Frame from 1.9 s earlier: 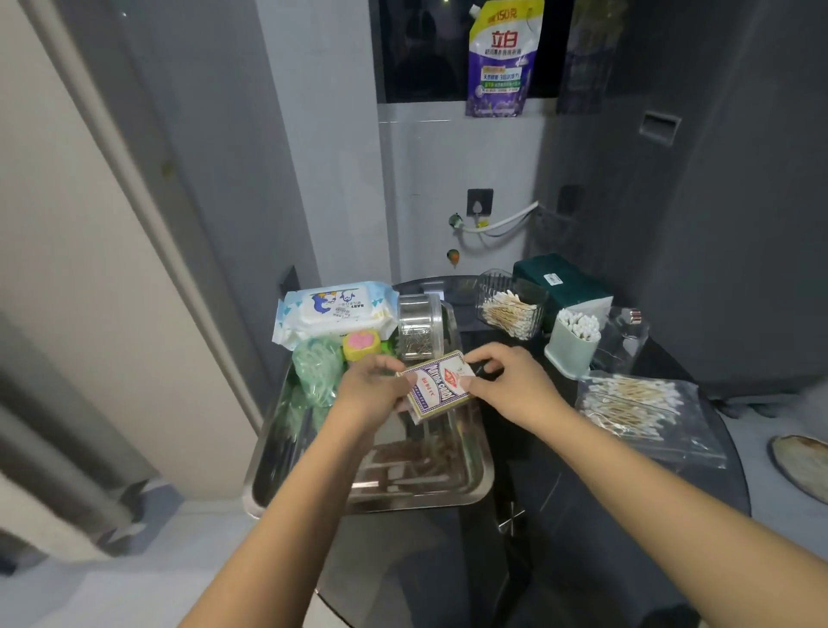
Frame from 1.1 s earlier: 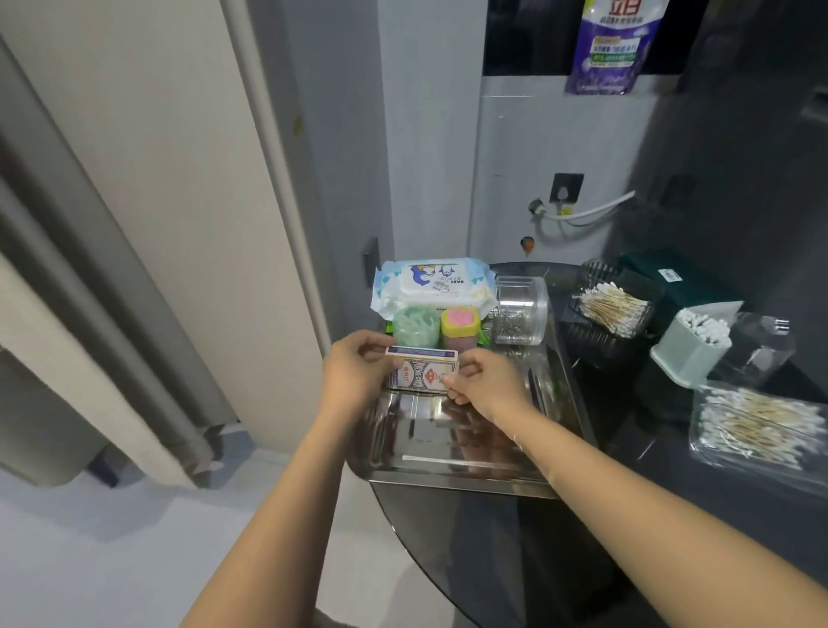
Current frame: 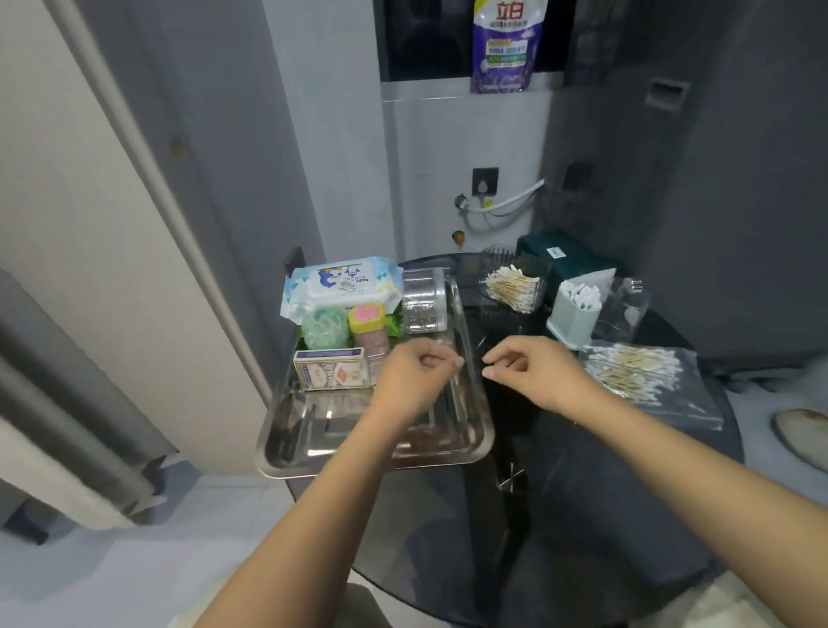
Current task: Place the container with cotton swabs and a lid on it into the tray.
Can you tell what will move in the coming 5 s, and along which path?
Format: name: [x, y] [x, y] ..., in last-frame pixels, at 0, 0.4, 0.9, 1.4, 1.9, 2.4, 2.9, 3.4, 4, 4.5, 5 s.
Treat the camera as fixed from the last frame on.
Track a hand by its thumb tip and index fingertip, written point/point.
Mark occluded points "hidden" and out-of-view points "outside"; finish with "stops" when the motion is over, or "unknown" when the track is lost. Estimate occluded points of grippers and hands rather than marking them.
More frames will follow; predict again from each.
clear flat plastic lid: [630, 374] [621, 379] [618, 389] [578, 367] [555, 352] [588, 333] [598, 316] [605, 314] [590, 317] [539, 327] [540, 331]
clear ribbed container of cotton swabs: [514, 282] [514, 282] [514, 282] [514, 282] [514, 282] [514, 282] [516, 279] [513, 280] [517, 331] [522, 346] [524, 350]
left hand: [460, 356]/[458, 359] [523, 352]/[530, 359] [511, 348]/[529, 355] [541, 342]/[544, 345] [511, 328]/[522, 328] [537, 302]/[552, 299] [544, 285]/[477, 256] [549, 289]/[481, 251] [558, 365]/[486, 264] [567, 380]/[494, 268] [563, 387]/[503, 273]
right hand: [482, 370]/[481, 360] [571, 401]/[565, 346] [574, 387]/[565, 345] [530, 377]/[530, 299] [543, 342]/[539, 315] [584, 287]/[548, 297] [608, 271]/[582, 275] [615, 266]/[589, 272] [579, 277]/[566, 278] [525, 294]/[520, 270] [523, 300]/[523, 274]

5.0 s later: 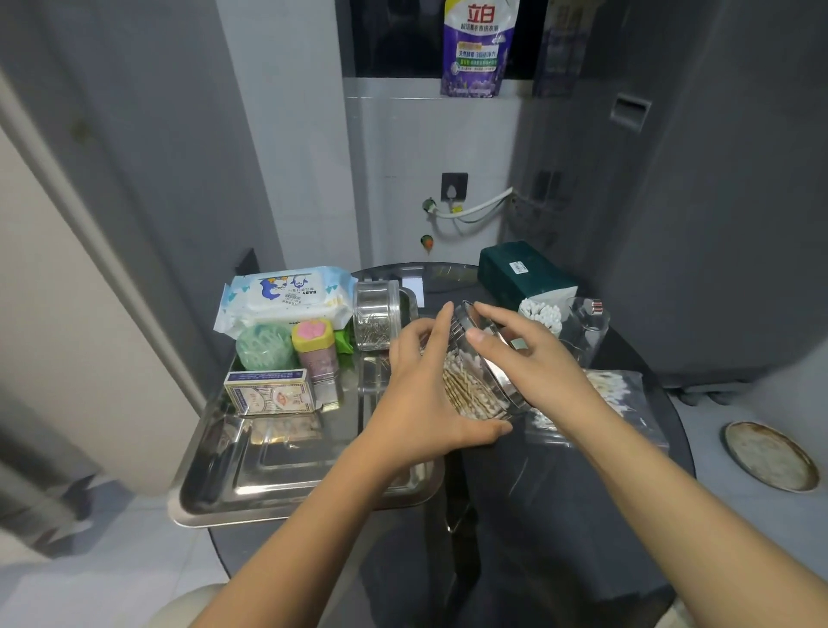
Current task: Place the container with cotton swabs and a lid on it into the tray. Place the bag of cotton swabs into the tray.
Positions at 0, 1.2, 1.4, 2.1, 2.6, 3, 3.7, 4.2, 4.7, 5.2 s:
clear flat plastic lid: [489, 359] [467, 340] [461, 345] [461, 338] [448, 359] [390, 343] [358, 352] stops
clear ribbed container of cotton swabs: [472, 378] [460, 361] [457, 366] [457, 353] [447, 378] [389, 365] [356, 374] stops
left hand: [509, 424]/[450, 294] [490, 396]/[439, 285] [439, 312]/[409, 284] [420, 319]/[440, 330] [414, 330]/[433, 347] [335, 334]/[357, 351] [323, 352]/[320, 356] [334, 350]/[310, 340] [404, 386]/[417, 388] [451, 390]/[471, 394]
right hand: [469, 327]/[471, 295] [479, 338]/[451, 361] [475, 353]/[455, 367] [479, 331]/[462, 344] [466, 339]/[444, 358] [413, 334]/[410, 345] [386, 352]/[394, 336] [384, 356]/[410, 334] [487, 395]/[480, 380] [535, 426]/[538, 424]

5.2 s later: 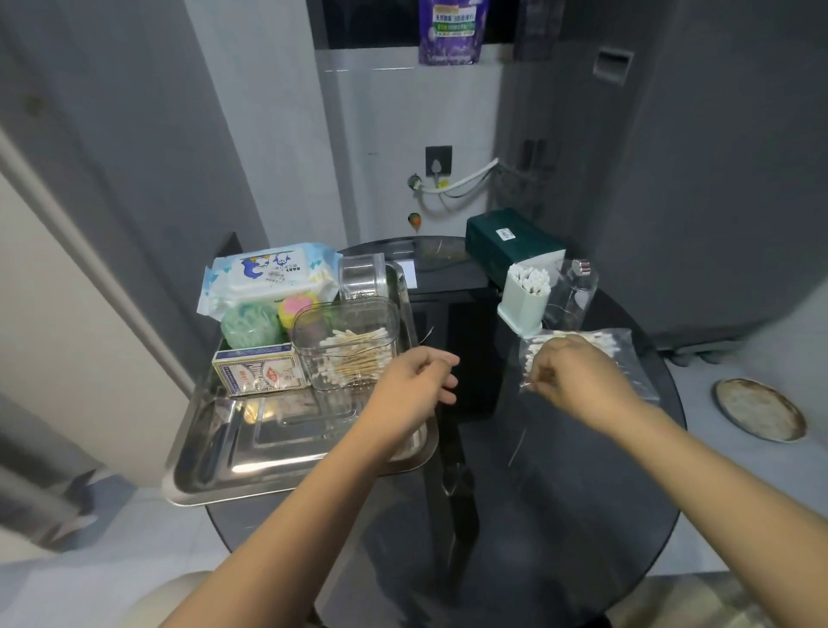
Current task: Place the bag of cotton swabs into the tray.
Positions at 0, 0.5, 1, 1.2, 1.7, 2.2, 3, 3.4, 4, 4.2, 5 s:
plastic bag of cotton swabs: [585, 360] [495, 375] [419, 351] [380, 358] [328, 422] [337, 433] [348, 414] [341, 321] [363, 270] [371, 287] [377, 311]
left hand: [442, 357]/[463, 359] [469, 361]/[472, 359] [366, 317]/[367, 341] [338, 312]/[349, 334] [291, 387]/[280, 422] [330, 419]/[333, 398] [330, 429]/[324, 398] [297, 305]/[258, 299] [337, 278]/[320, 261] [346, 291]/[330, 279] [329, 269]/[334, 297]
right hand: [528, 388]/[531, 386] [466, 339]/[469, 343] [446, 301]/[443, 309] [426, 295]/[427, 322] [363, 381]/[386, 395] [377, 395]/[391, 387] [360, 412]/[375, 384] [364, 295]/[376, 280] [373, 272]/[376, 242] [381, 289]/[385, 267] [394, 288]/[387, 279]

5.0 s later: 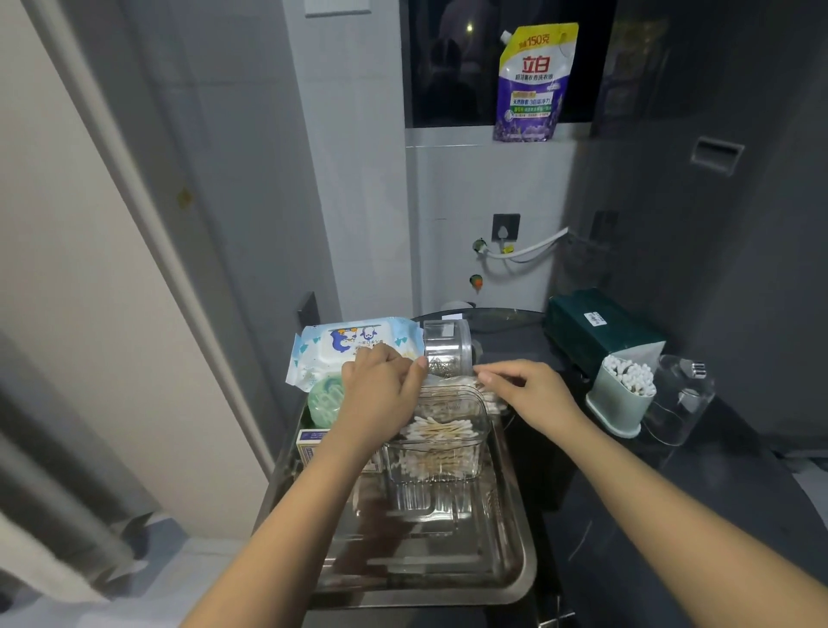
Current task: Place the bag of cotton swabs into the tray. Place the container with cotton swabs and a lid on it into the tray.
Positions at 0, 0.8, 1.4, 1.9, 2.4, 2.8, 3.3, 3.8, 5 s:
mint green cotton swab holder: [621, 395] [621, 395] [624, 398] [588, 429] [541, 436] [546, 439] [556, 437] [485, 457] [304, 512]
clear tall cover with knob: [678, 400] [677, 408] [686, 393] [674, 370] [601, 388] [607, 397] [581, 416] [490, 441] [304, 493]
left hand: [419, 353]/[417, 378] [620, 384]/[604, 364] [667, 418]/[616, 364] [642, 451]/[591, 361] [599, 470]/[542, 372] [604, 480]/[544, 378] [608, 487]/[548, 387] [536, 507]/[496, 407] [281, 530]/[290, 481]
right hand: [482, 375]/[473, 364] [669, 391]/[669, 371] [674, 385]/[695, 337] [719, 357]/[732, 310] [640, 379]/[648, 321] [657, 394]/[647, 329] [610, 409]/[611, 349] [512, 430]/[499, 381] [273, 485]/[303, 453]

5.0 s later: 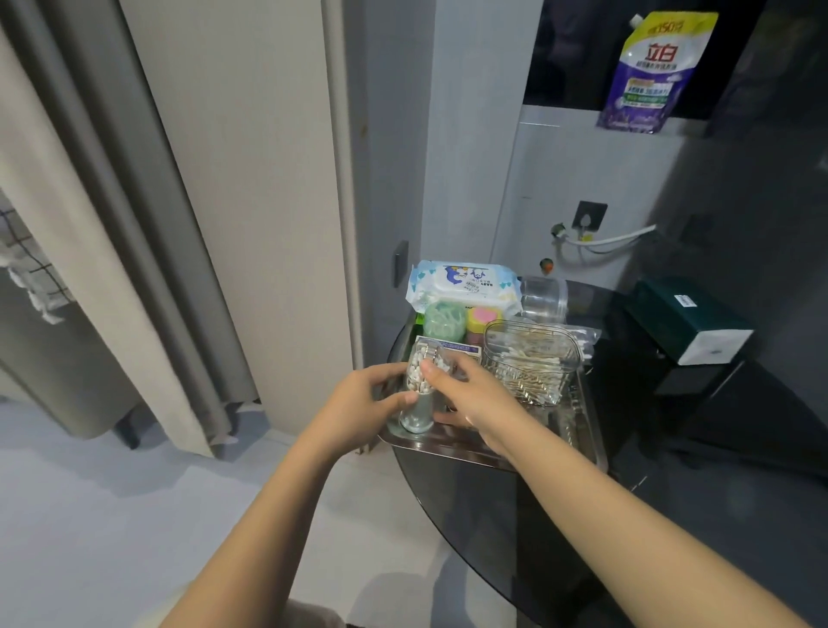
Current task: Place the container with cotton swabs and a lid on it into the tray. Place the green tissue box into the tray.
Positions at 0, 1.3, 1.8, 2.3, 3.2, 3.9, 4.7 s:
mint green cotton swab holder: [422, 392] [432, 374] stops
clear tall cover with knob: [426, 377] [436, 362] stops
dark green tissue pack: [688, 321] [688, 321] [697, 313] [697, 330] [583, 383] [513, 412] [513, 413]
left hand: [414, 393]/[419, 364] [678, 344]/[689, 338] [698, 322]/[663, 315] [692, 328]/[679, 334] [541, 385]/[528, 354] [474, 417]/[452, 406] [464, 406]/[448, 403]
right hand: [420, 356]/[430, 346] [712, 356]/[704, 353] [740, 317]/[740, 325] [722, 326]/[721, 328] [653, 360]/[636, 361] [579, 367]/[548, 386] [563, 402]/[579, 370]

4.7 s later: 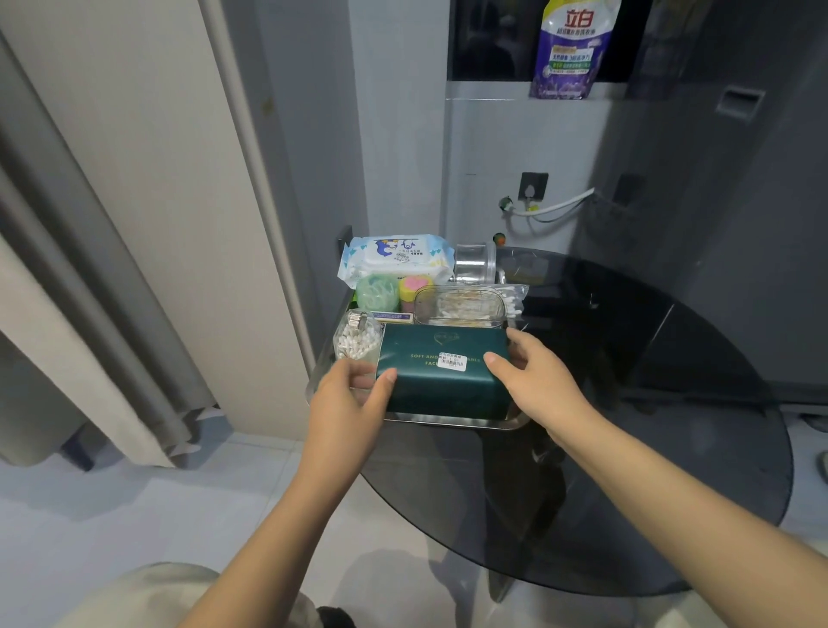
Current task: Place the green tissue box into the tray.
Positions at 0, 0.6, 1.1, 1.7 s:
dark green tissue pack: [444, 370] [432, 326] stops
stainless steel tray: [424, 350] [430, 346] [422, 307] [421, 302]
left hand: [389, 366]/[376, 367] [344, 333]/[328, 340] [340, 291]/[336, 308] [339, 277]/[330, 297]
right hand: [487, 352]/[504, 321] [495, 348]/[502, 343] [471, 309]/[486, 306] [474, 303]/[492, 298]

